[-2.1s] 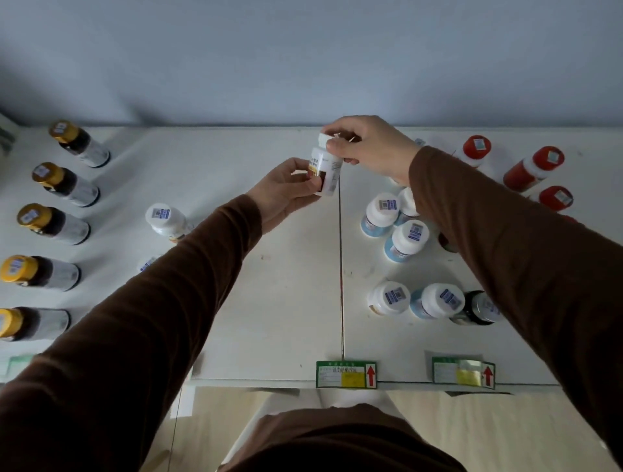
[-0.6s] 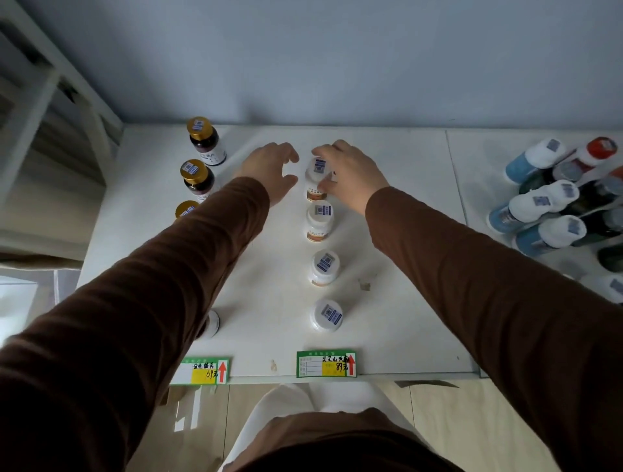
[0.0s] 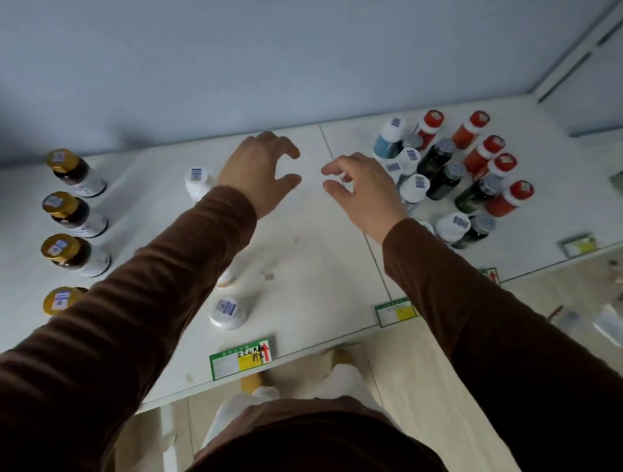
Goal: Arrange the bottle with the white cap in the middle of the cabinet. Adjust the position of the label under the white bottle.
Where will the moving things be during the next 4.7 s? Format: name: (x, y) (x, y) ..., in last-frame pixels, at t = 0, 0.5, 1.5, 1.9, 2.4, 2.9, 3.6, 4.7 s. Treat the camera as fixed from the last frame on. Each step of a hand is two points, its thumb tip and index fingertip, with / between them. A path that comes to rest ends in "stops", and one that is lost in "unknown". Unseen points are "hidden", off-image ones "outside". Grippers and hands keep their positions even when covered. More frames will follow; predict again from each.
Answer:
white bottle with brown label: (420, 235) (420, 235) (418, 239) (437, 210) (394, 169) (231, 140) (194, 152) (202, 157)
left hand: (298, 174)/(295, 154) (416, 187)/(414, 172) (423, 257)/(410, 239) (427, 217)/(424, 217) (399, 199)/(379, 177) (184, 149)/(182, 131) (167, 159)/(164, 148) (389, 295)/(376, 271)
right hand: (328, 181)/(325, 172) (471, 166)/(456, 161) (427, 243)/(409, 225) (441, 184)/(432, 187) (401, 160)/(384, 144) (229, 138)/(222, 115) (193, 154)/(186, 136) (437, 272)/(429, 261)

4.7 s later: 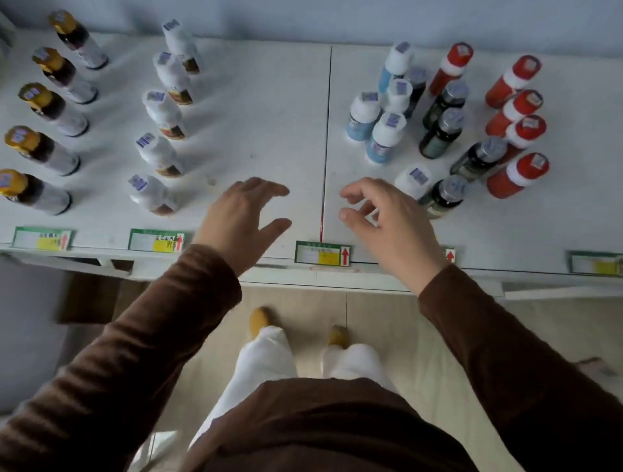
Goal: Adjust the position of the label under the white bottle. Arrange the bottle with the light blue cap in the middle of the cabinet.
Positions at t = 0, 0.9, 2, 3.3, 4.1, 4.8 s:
light blue bottle with white cap: (413, 183) (413, 183) (413, 183) (449, 126) (323, 207) (320, 212)
left hand: (287, 221)/(286, 194) (309, 255)/(298, 239) (350, 227)/(349, 205) (458, 161)/(446, 133) (295, 190)/(302, 171) (318, 170)/(322, 153)
right hand: (343, 210)/(342, 199) (340, 256)/(322, 285) (404, 224)/(420, 237) (478, 99)/(455, 77) (325, 212)/(319, 186) (373, 144)/(375, 124)

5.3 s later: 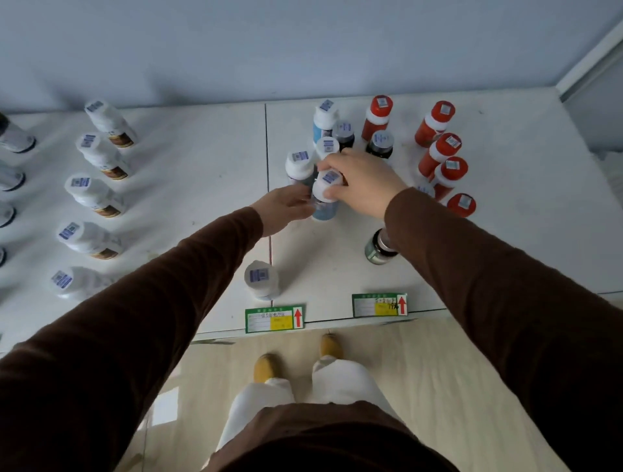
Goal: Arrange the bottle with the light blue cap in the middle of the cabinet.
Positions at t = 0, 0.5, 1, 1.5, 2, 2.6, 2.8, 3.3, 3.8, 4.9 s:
light blue bottle with white cap: (326, 194) (320, 178) (264, 216) (255, 234) stops
light blue bottle with white cap: (300, 167) (300, 167) (300, 167) (300, 167) (299, 169) (286, 142) (283, 143) (256, 180) (252, 190) (252, 190)
light blue bottle with white cap: (327, 149) (327, 149) (327, 149) (327, 149) (327, 149) (327, 149) (327, 149) (327, 149) (327, 149) (301, 98)
left hand: (311, 210)/(317, 201) (309, 185)/(325, 181) (241, 231)/(252, 204) (225, 220)/(233, 201) (293, 192)/(288, 165) (268, 135)/(293, 149) (267, 148)/(285, 145) (231, 197)/(236, 174) (232, 165)/(237, 151) (283, 88)/(307, 102)
right hand: (325, 190)/(321, 168) (329, 149)/(327, 139) (262, 217)/(253, 191) (251, 240)/(239, 214) (302, 165)/(296, 134) (278, 96)/(293, 103) (275, 104)/(286, 101) (251, 181)/(247, 156) (247, 182)/(244, 149) (299, 37)/(316, 56)

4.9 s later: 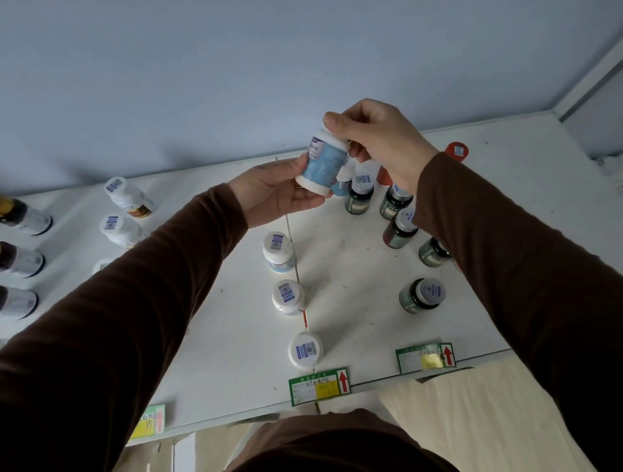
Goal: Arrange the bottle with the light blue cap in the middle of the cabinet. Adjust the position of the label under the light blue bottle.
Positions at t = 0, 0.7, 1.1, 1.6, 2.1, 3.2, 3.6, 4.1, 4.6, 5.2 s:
light blue bottle with white cap: (324, 163) (270, 207) (269, 211) (271, 213) stops
light blue bottle with white cap: (344, 178) (344, 178) (344, 178) (344, 178) (341, 146) (262, 166) (260, 175) (265, 177) stops
left hand: (310, 161)/(331, 167) (241, 210)/(244, 188) (245, 201)/(246, 181) (327, 187)/(319, 161) (343, 164)/(335, 152) (235, 171)/(233, 154) (235, 183)/(233, 167) (260, 198)/(257, 170) (409, 299)/(397, 262) (420, 372)/(399, 347)
right hand: (326, 116)/(339, 128) (269, 203)/(259, 183) (274, 214)/(263, 183) (349, 155)/(348, 141) (345, 136)/(345, 124) (262, 164)/(255, 146) (261, 175)/(251, 152) (312, 200)/(307, 171) (463, 285)/(449, 248) (472, 373)/(482, 379)

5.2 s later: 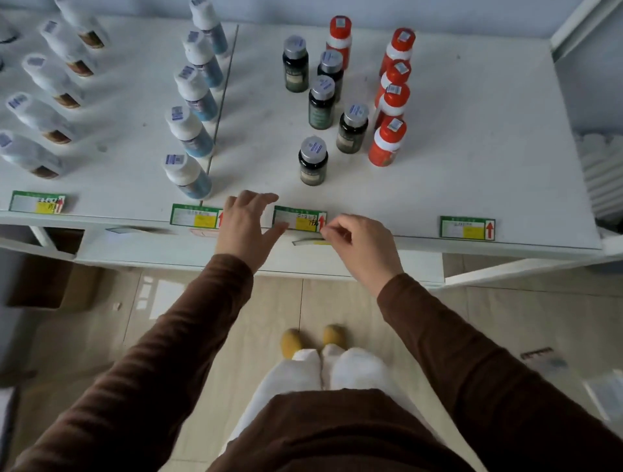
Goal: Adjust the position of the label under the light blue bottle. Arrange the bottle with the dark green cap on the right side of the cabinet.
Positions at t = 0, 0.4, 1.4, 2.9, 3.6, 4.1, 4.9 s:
dark green bottle with silver cap: (312, 161) (312, 161) (312, 161) (306, 178) stops
dark green bottle with silver cap: (351, 128) (351, 128) (351, 128) (351, 128) (350, 128) (338, 101) (312, 139)
left hand: (285, 222)/(275, 199) (284, 223)/(274, 206) (281, 219)/(272, 194) (278, 187)/(291, 160) (332, 142)/(334, 123) (324, 90)/(341, 98) (283, 131)/(291, 111)
right hand: (324, 227)/(334, 239) (322, 216)/(323, 253) (324, 210)/(341, 233) (309, 174)/(293, 155) (350, 118)/(346, 96) (338, 50)/(346, 65) (312, 131)/(301, 107)

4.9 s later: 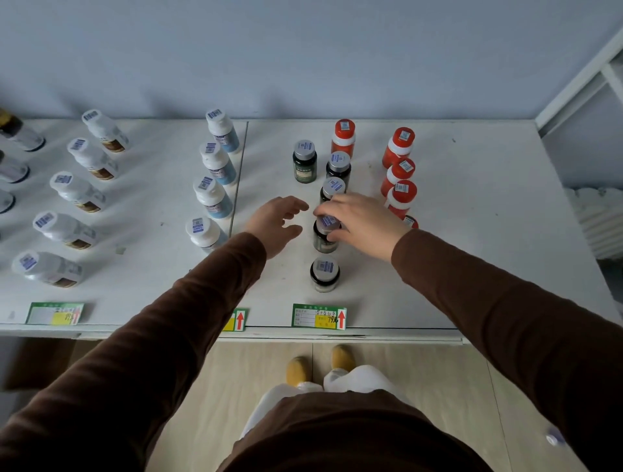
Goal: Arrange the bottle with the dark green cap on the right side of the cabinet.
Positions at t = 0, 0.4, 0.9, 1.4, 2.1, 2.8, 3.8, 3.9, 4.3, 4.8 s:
dark green bottle with silver cap: (332, 191) (332, 191) (333, 174) (330, 153) (327, 199) stops
dark green bottle with silver cap: (338, 167) (338, 167) (338, 167) (338, 167) (338, 167) (337, 165) (341, 132) (340, 142) (328, 165) (330, 163)
left hand: (298, 229)/(305, 209) (305, 213)/(307, 195) (328, 186)/(328, 172) (314, 144)/(342, 160) (302, 200)/(302, 184) (315, 172)/(321, 166) (324, 146)/(333, 131) (313, 150)/(326, 138) (297, 159)/(306, 154) (302, 166)/(294, 153)
right hand: (328, 232)/(316, 210) (342, 194)/(337, 181) (338, 162)/(336, 148) (337, 128)/(339, 122) (328, 201)/(317, 179) (346, 160)/(329, 149) (344, 123)/(343, 107) (343, 140)/(337, 121) (336, 163)/(322, 148) (326, 129)/(324, 118)

